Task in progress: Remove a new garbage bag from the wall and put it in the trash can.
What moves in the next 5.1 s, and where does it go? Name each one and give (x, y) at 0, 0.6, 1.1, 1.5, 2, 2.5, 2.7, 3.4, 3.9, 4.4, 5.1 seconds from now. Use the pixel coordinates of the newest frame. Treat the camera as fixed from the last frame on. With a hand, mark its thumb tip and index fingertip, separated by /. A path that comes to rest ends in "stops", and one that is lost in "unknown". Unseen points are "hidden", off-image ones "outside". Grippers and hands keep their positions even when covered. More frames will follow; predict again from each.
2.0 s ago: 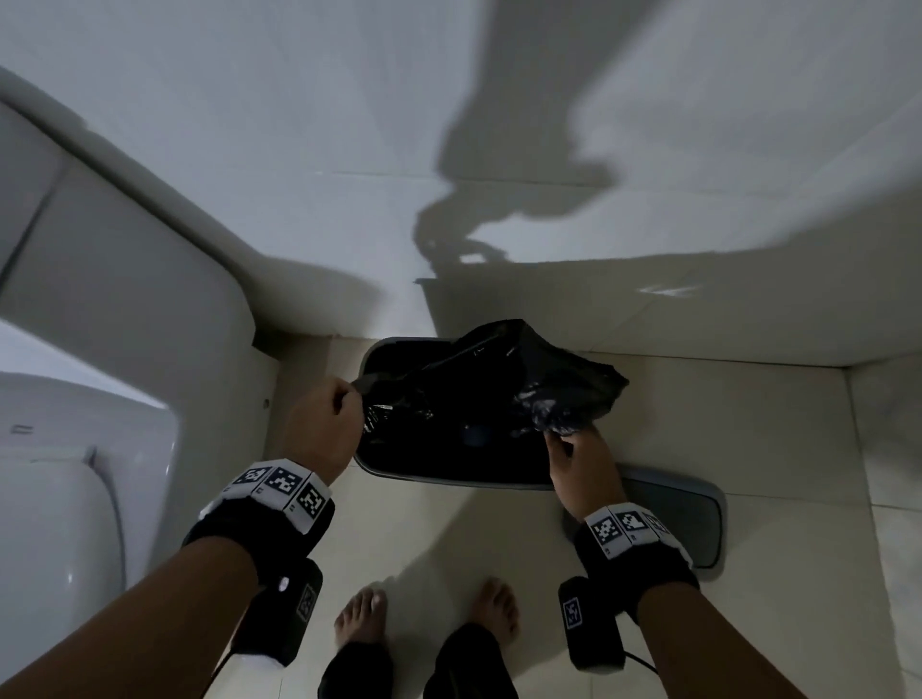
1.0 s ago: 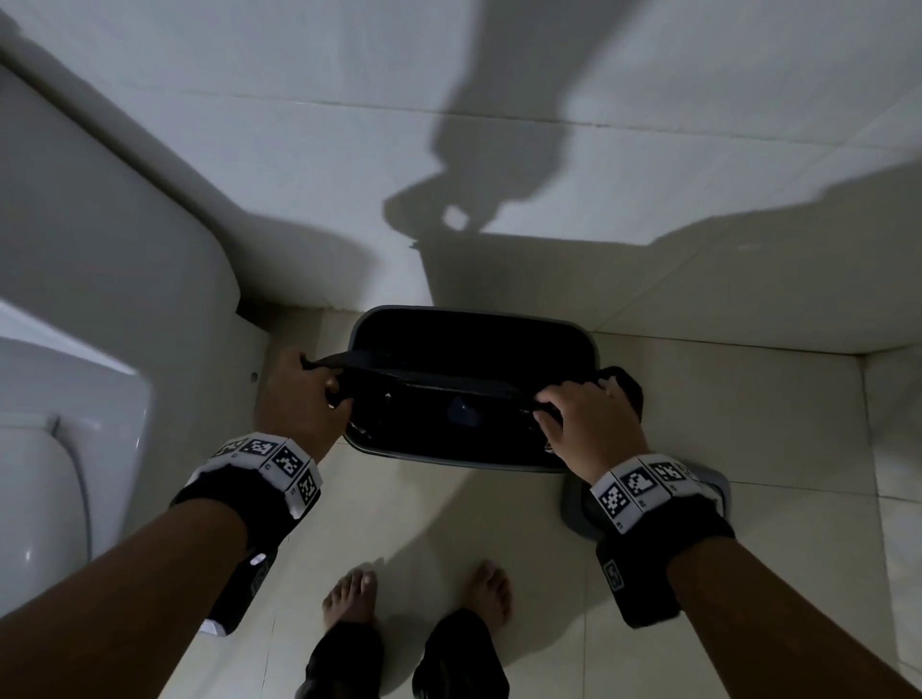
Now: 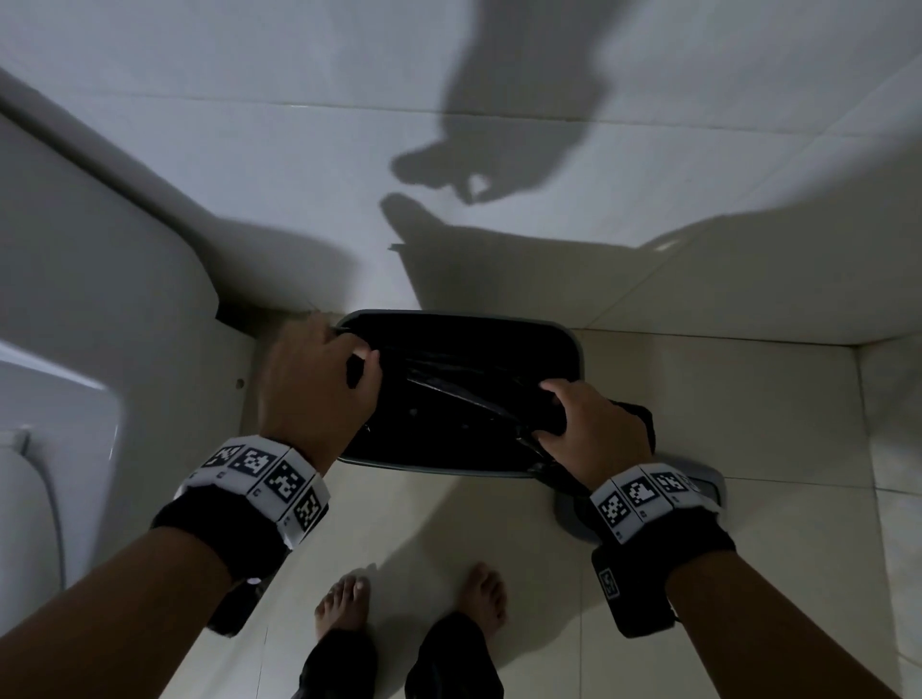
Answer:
black garbage bag: (464, 401) (464, 387) (461, 350) (455, 350) (461, 368) (455, 390) (453, 389) (454, 389) (459, 394) (451, 393) (434, 389)
left hand: (371, 356)/(360, 360) (404, 401)/(379, 366) (375, 348)/(360, 314) (385, 335)/(370, 310) (364, 364)/(340, 314) (323, 406)/(305, 367) (324, 423)/(314, 391) (307, 449)/(322, 441) (321, 460)/(331, 463) (351, 447)/(346, 408) (430, 439)/(420, 453)
right hand: (534, 427)/(541, 381) (532, 452)/(546, 362) (532, 387)/(549, 318) (522, 354)/(546, 312) (548, 393)/(578, 355) (569, 443)/(603, 416) (569, 447)/(592, 425) (577, 458)/(580, 443) (569, 484)/(568, 495) (575, 430)/(582, 406) (442, 404)/(439, 403)

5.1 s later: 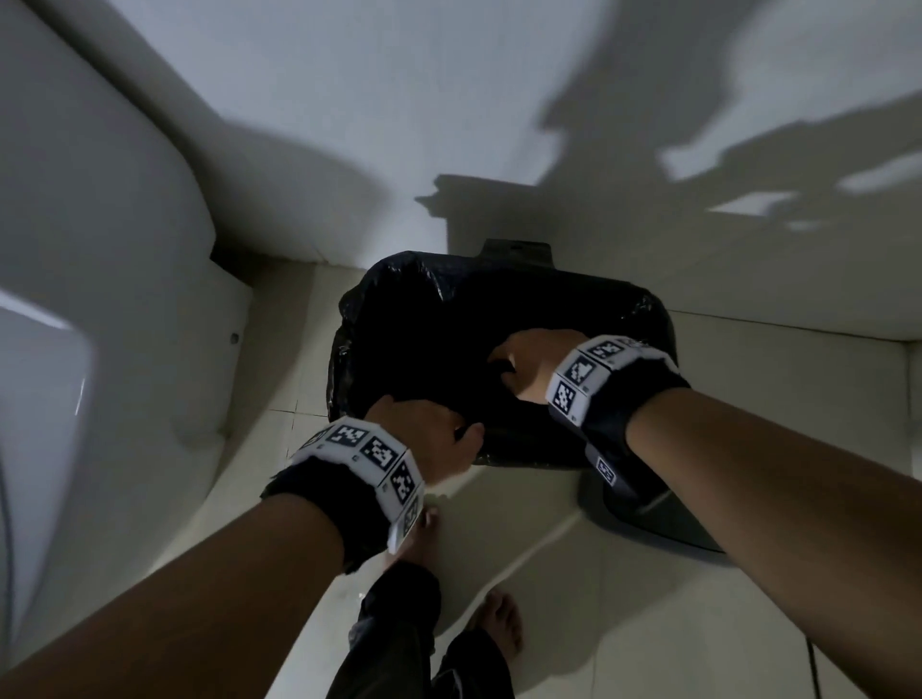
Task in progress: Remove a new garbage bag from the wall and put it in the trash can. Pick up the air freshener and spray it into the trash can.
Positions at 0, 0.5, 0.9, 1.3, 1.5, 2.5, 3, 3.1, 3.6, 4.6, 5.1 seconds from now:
black garbage bag: (483, 357) (490, 365) (501, 361) (498, 359) (498, 358) (485, 342) stops
left hand: (482, 418)/(461, 433) (470, 418)/(457, 429) (481, 413)/(475, 409) (498, 430)/(485, 443) (456, 391)/(436, 389) (357, 64)/outside unknown
right hand: (492, 376)/(484, 375) (503, 364)/(503, 362) (532, 389)/(518, 372) (560, 439)/(576, 449) (601, 410)/(591, 389) (796, 29)/(688, 9) unknown

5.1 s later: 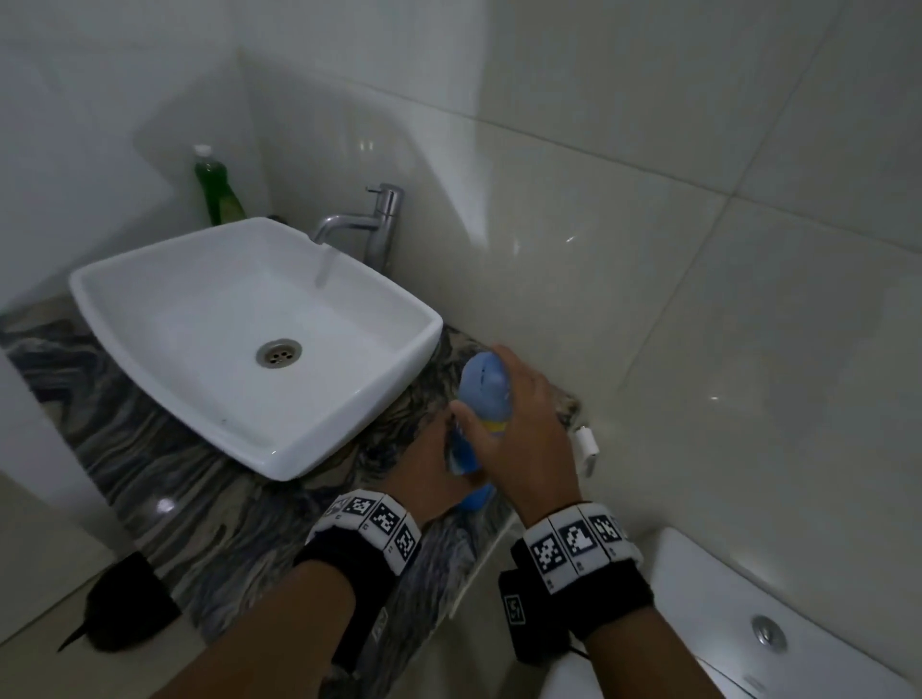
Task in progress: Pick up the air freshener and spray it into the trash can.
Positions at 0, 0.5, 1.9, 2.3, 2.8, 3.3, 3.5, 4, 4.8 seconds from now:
blue air freshener can: (478, 425) (540, 432) hidden hidden outside outside outside outside outside
left hand: (500, 452)/(471, 419) (543, 470)/(527, 412) unknown
right hand: (459, 400)/(496, 342) (534, 399)/(577, 348) unknown

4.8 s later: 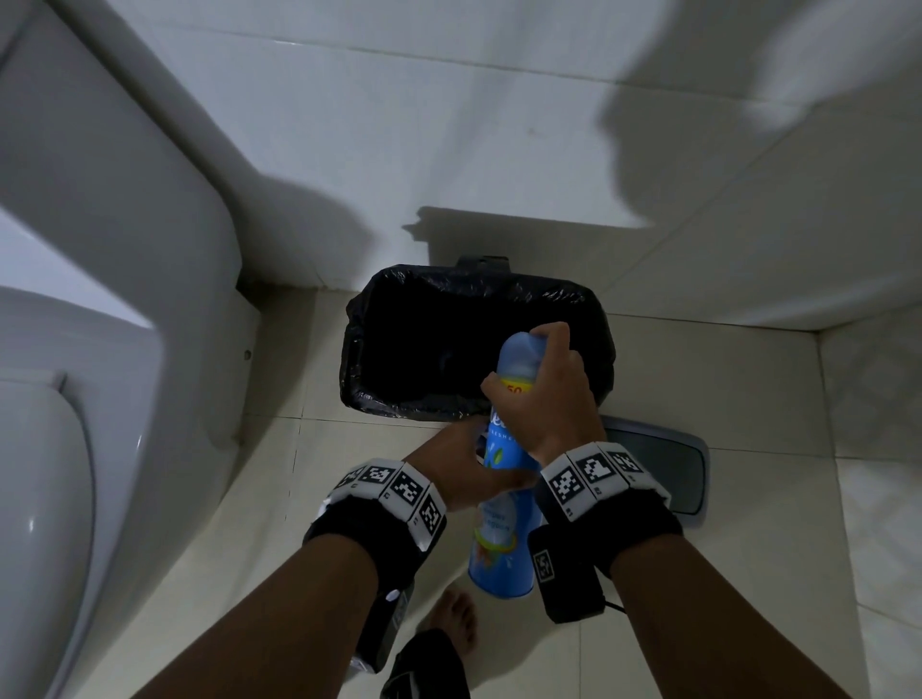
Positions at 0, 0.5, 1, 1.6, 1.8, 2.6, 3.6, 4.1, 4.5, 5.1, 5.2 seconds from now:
blue air freshener can: (511, 464) (543, 484) (543, 479) (432, 377) (168, 262) hidden hidden hidden hidden hidden hidden
left hand: (531, 472)/(524, 436) (568, 493)/(557, 455) (569, 499)/(556, 451) (460, 458)/(450, 325) unknown
right hand: (486, 374)/(529, 337) (527, 392)/(567, 361) (526, 391)/(587, 342) (380, 328)/(467, 131) unknown

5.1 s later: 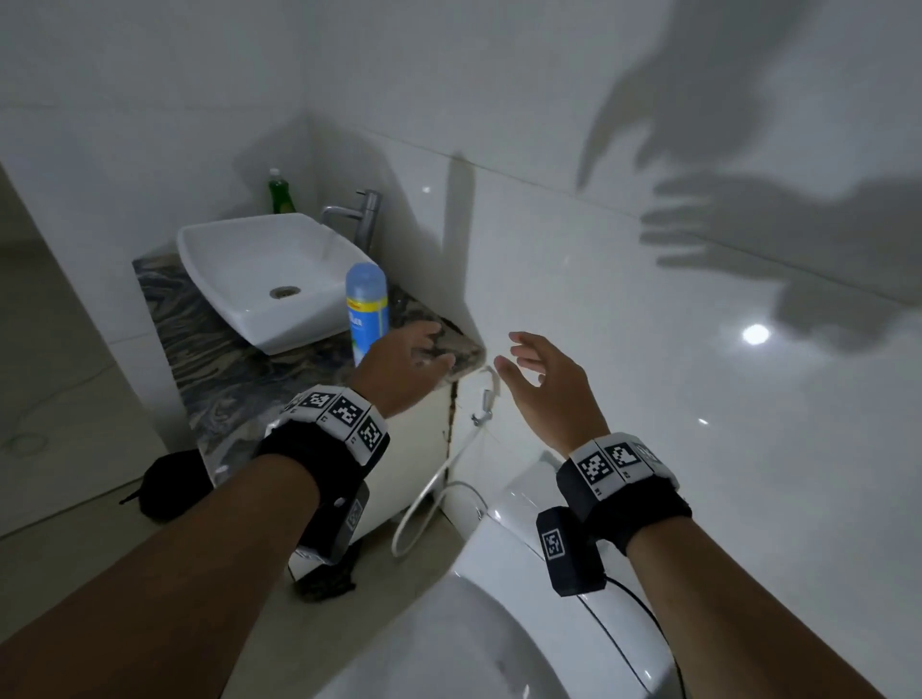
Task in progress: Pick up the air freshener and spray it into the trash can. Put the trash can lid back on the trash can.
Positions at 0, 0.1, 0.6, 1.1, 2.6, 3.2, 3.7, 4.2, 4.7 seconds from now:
left hand: (450, 357)/(439, 327) (506, 408)/(498, 377) outside unknown
right hand: (498, 359)/(507, 337) (561, 410)/(568, 383) outside unknown

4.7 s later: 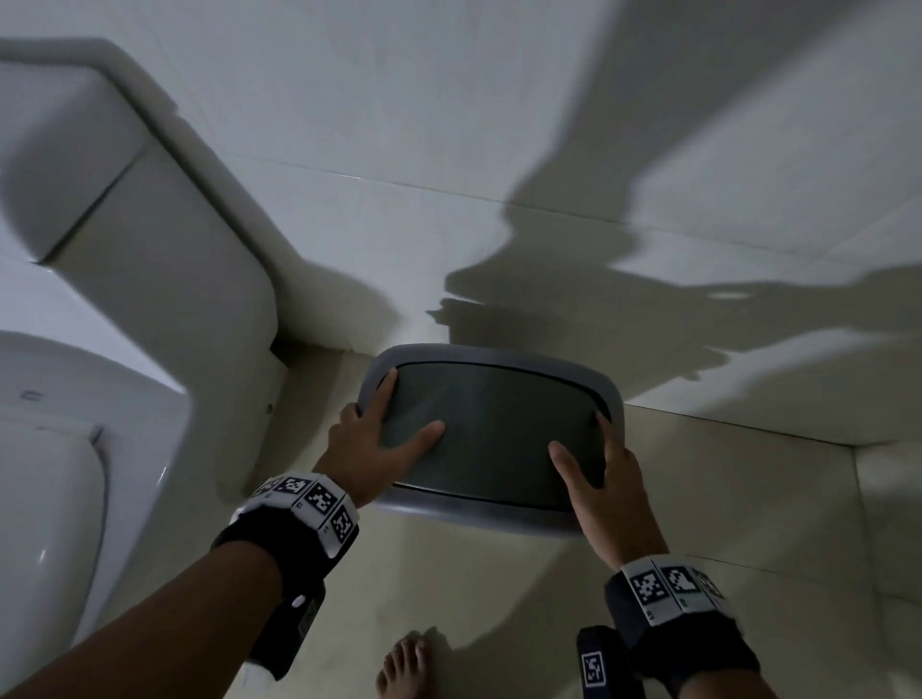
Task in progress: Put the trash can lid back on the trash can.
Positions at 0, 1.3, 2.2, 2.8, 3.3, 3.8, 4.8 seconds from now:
gray trash can lid: (490, 437) (488, 439) (489, 441) (488, 445) (490, 415) (489, 424) (488, 437)
left hand: (437, 426)/(392, 368) (389, 405)/(386, 394) (375, 422)/(370, 387) (371, 418)/(379, 396) (378, 391)/(381, 369) (378, 398)/(382, 377) (374, 410)/(377, 400)
right hand: (558, 446)/(597, 407) (604, 447)/(606, 426) (604, 450)/(611, 433) (607, 431)/(600, 430) (608, 408)/(597, 419) (606, 413)/(596, 428) (606, 439)/(598, 433)

